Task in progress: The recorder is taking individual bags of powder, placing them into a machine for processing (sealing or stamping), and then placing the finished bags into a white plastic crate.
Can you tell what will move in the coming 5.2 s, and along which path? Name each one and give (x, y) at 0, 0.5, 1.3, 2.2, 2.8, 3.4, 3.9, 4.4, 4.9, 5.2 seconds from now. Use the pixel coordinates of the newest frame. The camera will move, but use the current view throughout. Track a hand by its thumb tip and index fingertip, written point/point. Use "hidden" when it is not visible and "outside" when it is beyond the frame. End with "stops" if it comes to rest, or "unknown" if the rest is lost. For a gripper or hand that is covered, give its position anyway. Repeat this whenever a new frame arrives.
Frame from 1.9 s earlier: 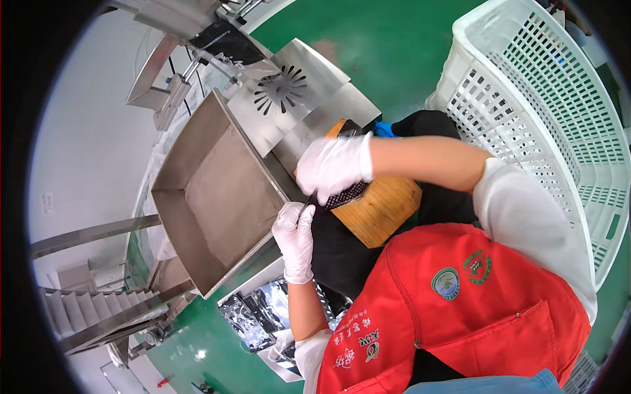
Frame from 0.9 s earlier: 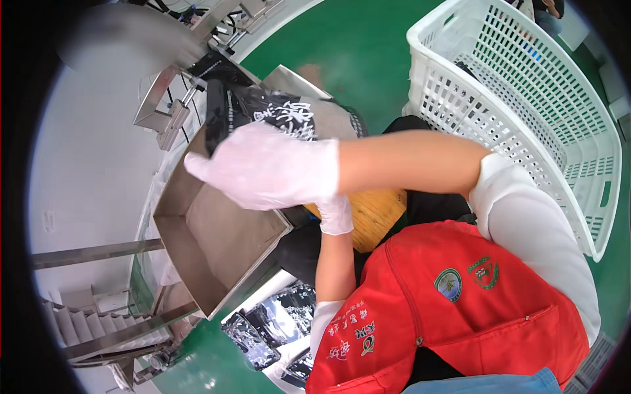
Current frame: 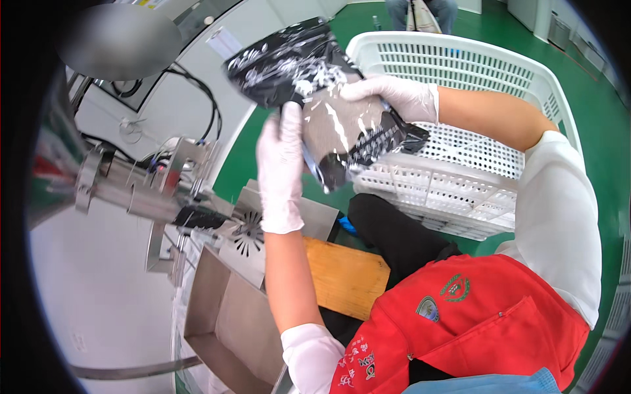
black printed powder pouch: (320, 103) (434, 151) hidden hidden hidden hidden hidden hidden hidden hidden
stack of empty black pouches: (318, 391) (318, 391) (318, 391) (318, 391) (318, 391) (329, 389) (274, 387) outside outside outside
left hand: (289, 113)/(293, 111) (282, 238)/(286, 233) (281, 314)/(277, 309) (286, 358)/(282, 354) (298, 378)/(293, 377) (342, 370)/(345, 375) outside/(266, 391) (249, 393)/(246, 393) (346, 384)/(349, 385) outside
right hand: (342, 94)/(334, 103) (436, 148)/(432, 152) (386, 289)/(372, 294) (321, 262)/(311, 262) (307, 235)/(304, 233) (250, 263)/(250, 290) (235, 344)/(242, 371) outside/(244, 393) (354, 384)/(352, 387) outside/(339, 391)

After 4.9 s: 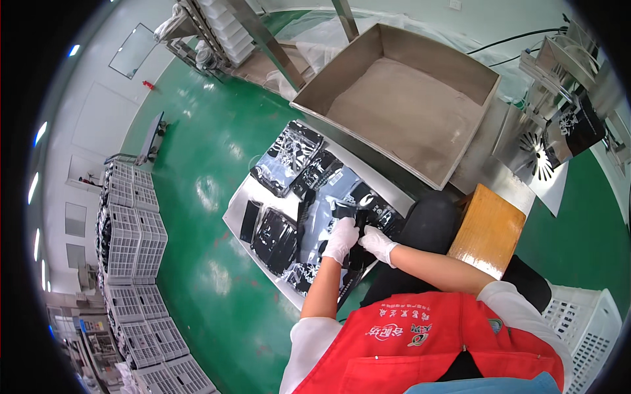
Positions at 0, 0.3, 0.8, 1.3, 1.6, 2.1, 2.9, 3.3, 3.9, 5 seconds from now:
black printed powder pouch: hidden (334, 222) (354, 174) (410, 133) (405, 129) (521, 137) (564, 215) (560, 228) (528, 199) (552, 202)
stack of empty black pouches: (328, 227) (313, 232) stops
left hand: (359, 226)/(354, 227) (345, 222)/(339, 228) (409, 150)/(401, 151) (457, 119)/(448, 124) (461, 117)/(455, 120) (518, 204)/(517, 201) (556, 182)/(544, 173) (548, 168)/(531, 168) (493, 131)/(496, 139) (538, 135)/(548, 151)
right hand: (357, 235)/(351, 230) (358, 229)/(360, 226) (410, 164)/(386, 143) (458, 116)/(452, 120) (481, 111)/(478, 90) (483, 132)/(485, 115) (558, 206)/(560, 152) (564, 171)/(549, 153) (553, 259)/(554, 248) (570, 141)/(572, 144)

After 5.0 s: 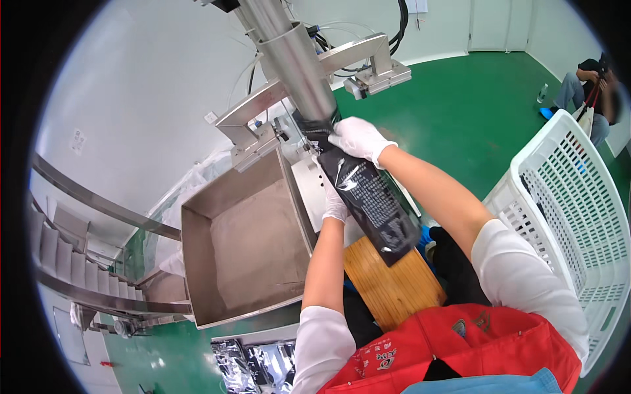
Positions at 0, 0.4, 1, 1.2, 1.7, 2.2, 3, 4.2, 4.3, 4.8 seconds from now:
black printed powder pouch: (319, 140) (341, 199) (384, 277) (383, 277) (385, 279) (385, 279) (385, 279) (381, 285) (377, 289) (367, 271)
black printed powder pouch: (373, 205) (438, 297) (471, 324) (468, 304) (393, 175) (321, 133) (319, 131) stops
left hand: (311, 173)/(332, 165) (349, 226)/(347, 210) (399, 305)/(355, 282) (377, 306)/(352, 283) (340, 175)/(345, 161) (291, 127)/(289, 124) (340, 180)/(336, 176) (383, 313)/(364, 284) (387, 309)/(366, 286) (361, 278)/(349, 264)
right hand: (320, 151)/(328, 143) (363, 240)/(374, 233) (414, 302)/(417, 292) (418, 278)/(418, 273) (337, 117)/(321, 113) (335, 146)/(341, 137) (324, 140)/(335, 147) (403, 277)/(391, 252) (399, 286)/(387, 266) (387, 261)/(375, 249)

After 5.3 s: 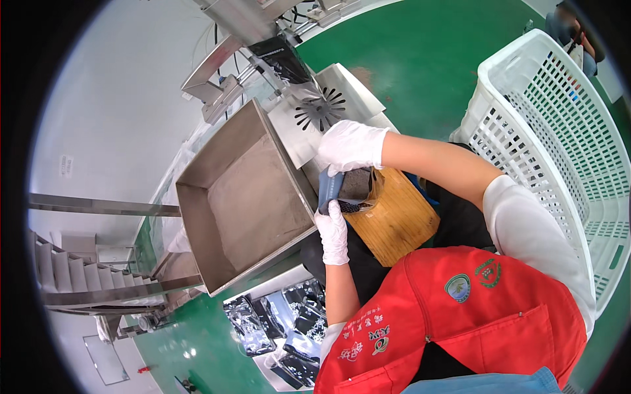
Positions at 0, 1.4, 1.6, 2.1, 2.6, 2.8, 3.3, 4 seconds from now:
black printed powder pouch: (347, 187) (363, 175) (366, 185) (370, 182) (372, 182) (377, 198) (389, 203) (437, 168)
left hand: (332, 199)/(333, 193) (336, 204)/(344, 196) (350, 162)/(357, 169) (366, 165)/(367, 169) (347, 208)/(346, 212) (339, 204)/(339, 199) (337, 212)/(336, 210) (268, 161)/(265, 167)
right hand: (340, 172)/(347, 156) (364, 136)/(369, 151) (363, 143)/(369, 157) (358, 142)/(362, 149) (370, 141)/(374, 150) (378, 177)/(383, 173) (396, 196)/(398, 182) (373, 77)/(376, 66)

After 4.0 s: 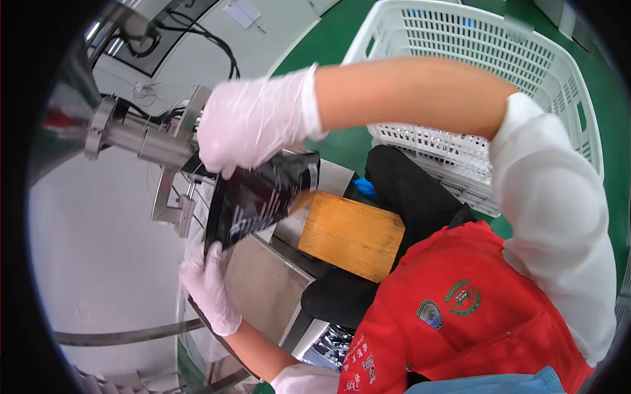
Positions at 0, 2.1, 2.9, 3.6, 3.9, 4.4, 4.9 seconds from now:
black printed powder pouch: (258, 197) hidden (479, 109) (479, 109) hidden hidden hidden
black printed powder pouch: hidden (370, 383) (232, 297) (269, 239) (245, 240) (307, 204) (308, 206)
left hand: (221, 245)/(222, 250) (371, 350)/(372, 353) (248, 279)/(245, 275) (273, 237)/(276, 244) (272, 231)/(278, 238) (385, 214)/(383, 217) (276, 220)/(264, 226)
right hand: (233, 161)/(233, 152) (259, 176)/(243, 178) (265, 278)/(242, 272) (275, 216)/(277, 211) (295, 236)/(278, 239) (280, 221)/(274, 210) (297, 248)/(264, 222)

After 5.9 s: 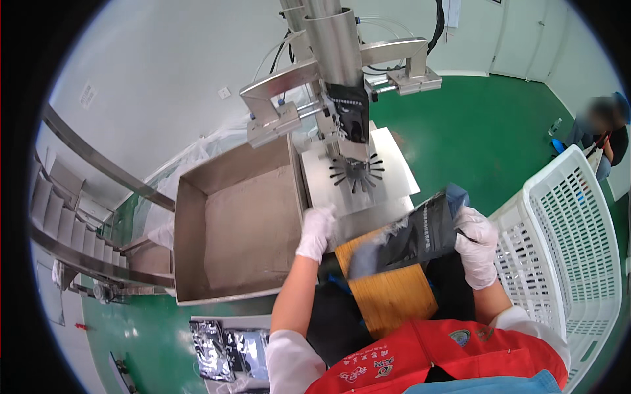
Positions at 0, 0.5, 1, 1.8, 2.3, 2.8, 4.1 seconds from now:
black printed powder pouch: (350, 120) (350, 120) (348, 139) (371, 277) stops
black printed powder pouch: (409, 236) (398, 264) (397, 220) (453, 333) (429, 225) (387, 170) (357, 120)
left hand: (331, 201)/(333, 206) (322, 167)/(312, 158) (337, 164)/(357, 160) (384, 295)/(367, 274) (339, 202)/(333, 183) (349, 141)/(350, 143) (394, 182)/(387, 171)
right hand: (441, 244)/(451, 243) (399, 206)/(401, 202) (357, 150)/(367, 149) (407, 308)/(410, 299) (391, 160)/(375, 145) (390, 103)/(381, 101) (367, 124)/(372, 131)

